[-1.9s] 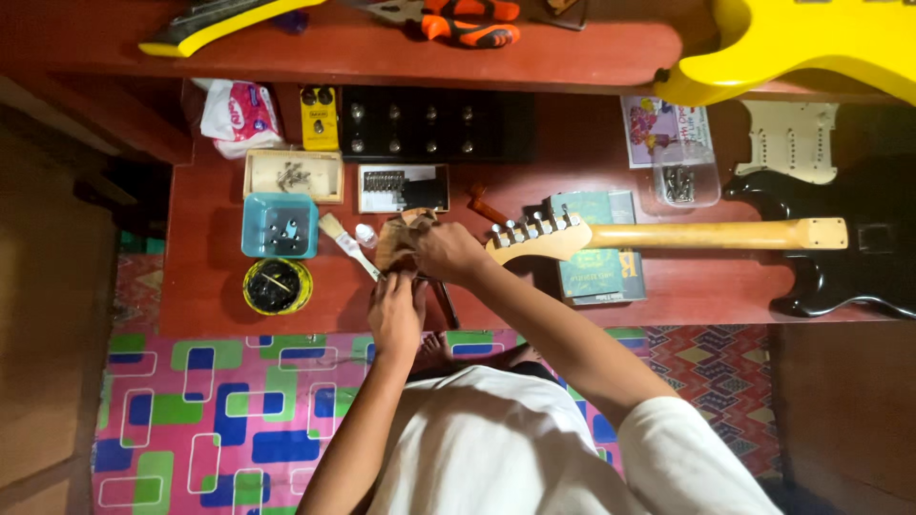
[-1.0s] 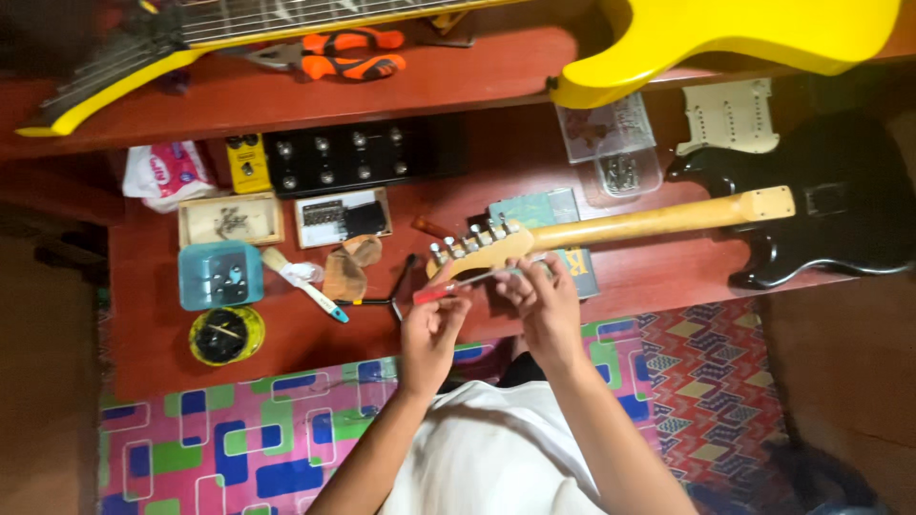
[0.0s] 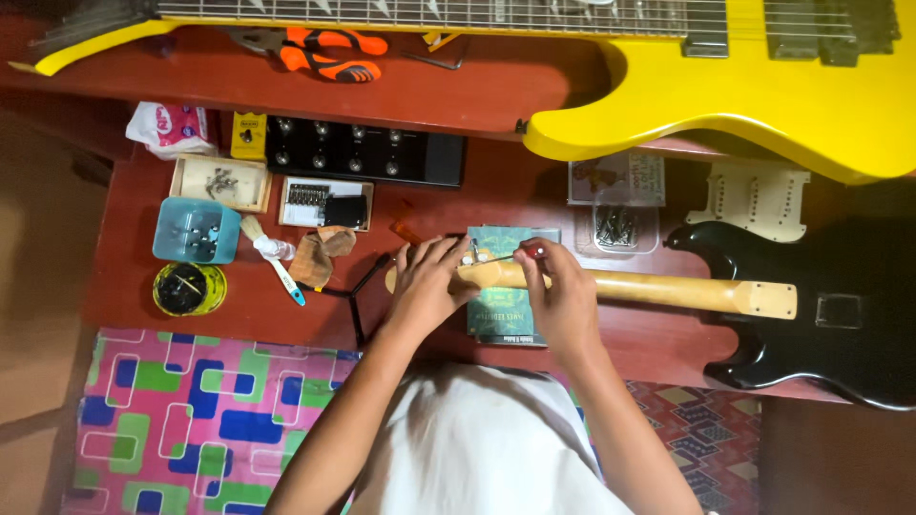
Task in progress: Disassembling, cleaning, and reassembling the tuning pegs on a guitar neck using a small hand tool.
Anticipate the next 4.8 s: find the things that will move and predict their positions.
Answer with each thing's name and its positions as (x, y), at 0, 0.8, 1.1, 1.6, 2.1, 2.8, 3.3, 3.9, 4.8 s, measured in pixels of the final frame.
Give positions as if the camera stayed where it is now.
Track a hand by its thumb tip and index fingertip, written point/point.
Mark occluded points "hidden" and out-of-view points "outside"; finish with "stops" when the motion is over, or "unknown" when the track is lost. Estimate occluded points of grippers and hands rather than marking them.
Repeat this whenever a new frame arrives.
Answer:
left hand: (480, 296)/(467, 239) (481, 304)/(484, 243) (498, 295)/(504, 234) (537, 262)/(540, 246) (550, 262)/(553, 247) (532, 261)/(534, 236) (529, 259)/(529, 234) (538, 254)/(547, 238) (531, 250)/(527, 230)
right hand: (523, 255)/(525, 245) (529, 256)/(536, 245) (525, 264)/(531, 245) (531, 272)/(532, 257) (513, 268)/(532, 255) (515, 258)/(530, 238) (519, 258)/(532, 239) (530, 261)/(542, 228) (520, 262)/(518, 238)

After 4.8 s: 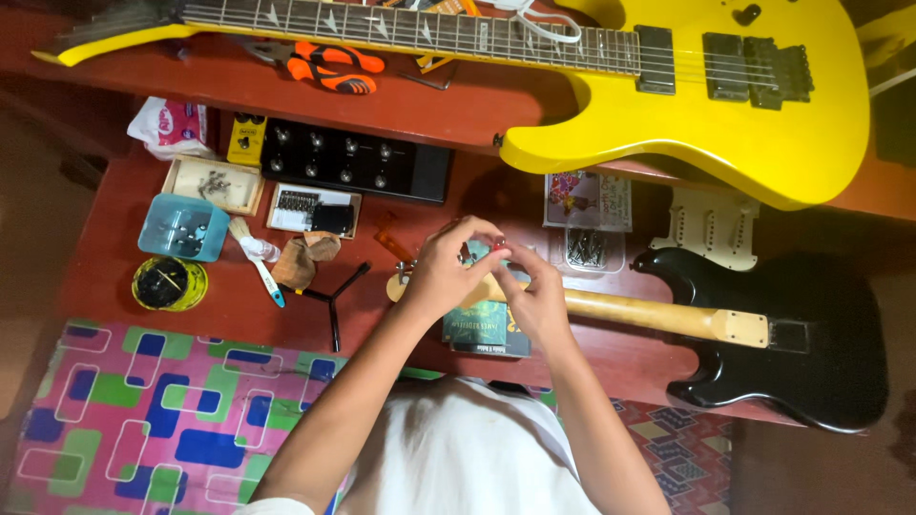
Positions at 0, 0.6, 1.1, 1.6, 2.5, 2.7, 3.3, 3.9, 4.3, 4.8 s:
red-handled screwdriver: (497, 248) (472, 247) (443, 267) (399, 281) (461, 315) (404, 311) outside (34, 242) (33, 247) (16, 255)
chrome tuning peg: hidden hidden (471, 267) (481, 274) (485, 301) (436, 300) (174, 229) (201, 236) (205, 240) hidden
left hand: (505, 254)/(501, 235) (498, 243)/(482, 239) (439, 239)/(434, 222) (476, 287)/(474, 262) (485, 302)/(494, 291) (430, 299)/(439, 285) (45, 198)/(61, 182) (76, 221)/(87, 212) (70, 227)/(83, 217) (54, 229)/(67, 221)
right hand: (495, 269)/(493, 247) (486, 283)/(489, 280) (500, 283)/(500, 278) (497, 283)/(498, 279) (491, 315)/(492, 308) (440, 311)/(442, 303) (173, 240)/(184, 235) (204, 243)/(212, 233) (214, 235)/(221, 233) (211, 233)/(214, 227)

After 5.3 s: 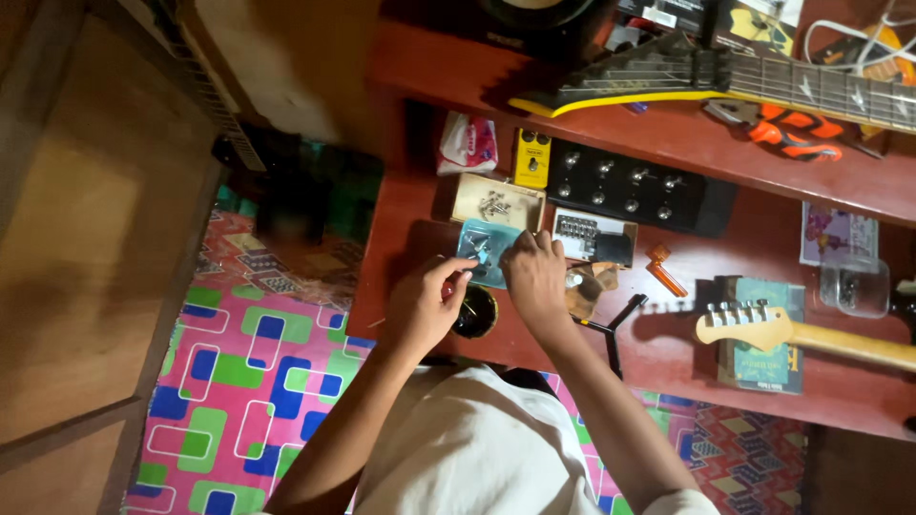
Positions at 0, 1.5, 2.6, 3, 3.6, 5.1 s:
red-handled screwdriver: (429, 298) (858, 337) (890, 325) (874, 319) stops
left hand: (469, 276)/(475, 268) (771, 330)/(771, 304) outside (907, 329)/(908, 318) outside (908, 333)/(910, 317)
right hand: (503, 263)/(508, 261) (867, 335)/(849, 333) (866, 326)/(857, 323) (837, 325)/(863, 308) (840, 322)/(857, 310) (832, 323)/(852, 312)

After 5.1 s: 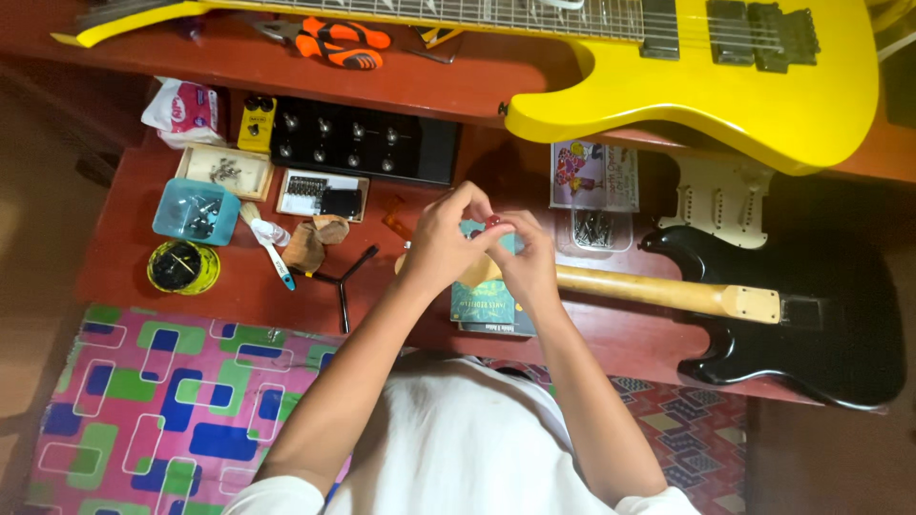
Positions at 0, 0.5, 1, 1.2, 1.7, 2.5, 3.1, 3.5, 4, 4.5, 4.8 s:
red-handled screwdriver: (492, 225) (496, 232) (485, 226) (482, 221) (488, 227) (476, 231) (484, 222) (473, 226) (437, 220) (423, 276) (424, 270)
left hand: (503, 230)/(493, 211) (511, 235)/(516, 201) (500, 227)/(498, 207) (495, 227)/(485, 211) (496, 231)/(488, 207) (490, 231)/(493, 208) (494, 228)/(486, 213) (498, 227)/(461, 212) (458, 197)/(447, 190) (470, 259)/(477, 256) (469, 258)/(477, 261)
right hand: (479, 239)/(487, 223) (487, 240)/(500, 210) (485, 233)/(490, 226) (482, 238)/(489, 211) (484, 236)/(492, 220) (486, 239)/(483, 233) (487, 242)/(501, 197) (480, 261)/(485, 265) stops

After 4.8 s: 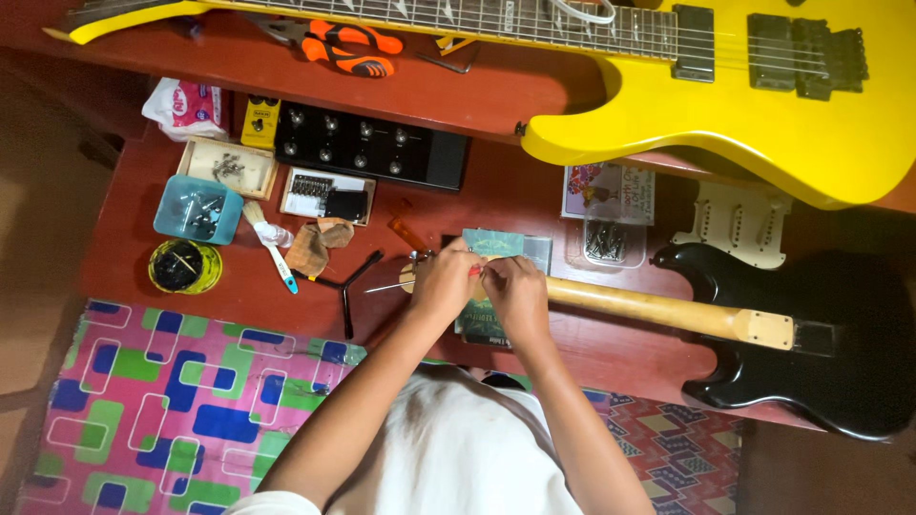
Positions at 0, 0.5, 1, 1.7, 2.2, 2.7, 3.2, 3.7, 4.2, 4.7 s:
red-handled screwdriver: (429, 279) (425, 274) (437, 282) (162, 232) (51, 211) (91, 222) (192, 242) (411, 266) (435, 255) (408, 275)
chrome tuning peg: (468, 261) (468, 261) (468, 261) (468, 261) (468, 261) (468, 261) (468, 261) (468, 261) (473, 261) (454, 277)
left hand: (476, 269)/(484, 272) (475, 272)/(480, 264) (485, 269)/(488, 262) (200, 220)/(194, 216) (102, 191)/(107, 194) (136, 209)/(139, 207) (220, 237)/(235, 218) (450, 269)/(469, 246) (469, 247)/(476, 242) (451, 259)/(458, 253)
right hand: (489, 275)/(489, 272) (488, 275)/(488, 270) (495, 270)/(497, 266) (238, 219)/(240, 215) (177, 202)/(178, 203) (218, 219)/(227, 219) (296, 259)/(291, 250) (469, 278)/(480, 262) (473, 268)/(474, 256) (445, 288)/(452, 269)

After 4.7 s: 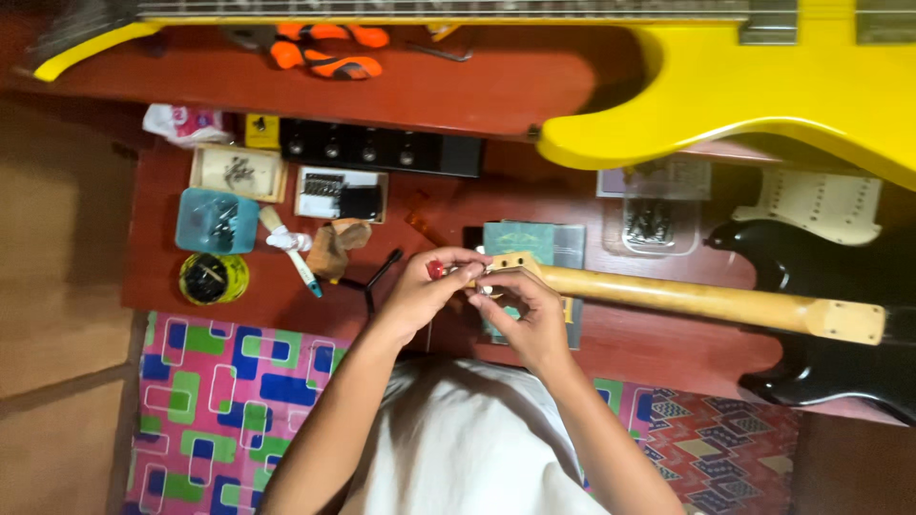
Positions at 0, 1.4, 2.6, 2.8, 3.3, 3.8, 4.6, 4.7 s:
red-handled screwdriver: (434, 288) (82, 276) (526, 282) (526, 282) (520, 280) (514, 282) (480, 272) (482, 272)
left hand: (479, 268)/(487, 257) (109, 266)/(109, 222) (489, 302)/(492, 254) (487, 302)/(492, 255) (487, 302)/(493, 256) (485, 303)/(492, 256) (507, 272)/(488, 264) (508, 277)/(492, 265)
right hand: (474, 301)/(481, 280) (173, 300)/(185, 269) (534, 278)/(525, 279) (532, 279)/(525, 278) (525, 276)/(520, 277) (518, 278)/(514, 279) (473, 282)/(480, 274) (480, 278)/(484, 270)

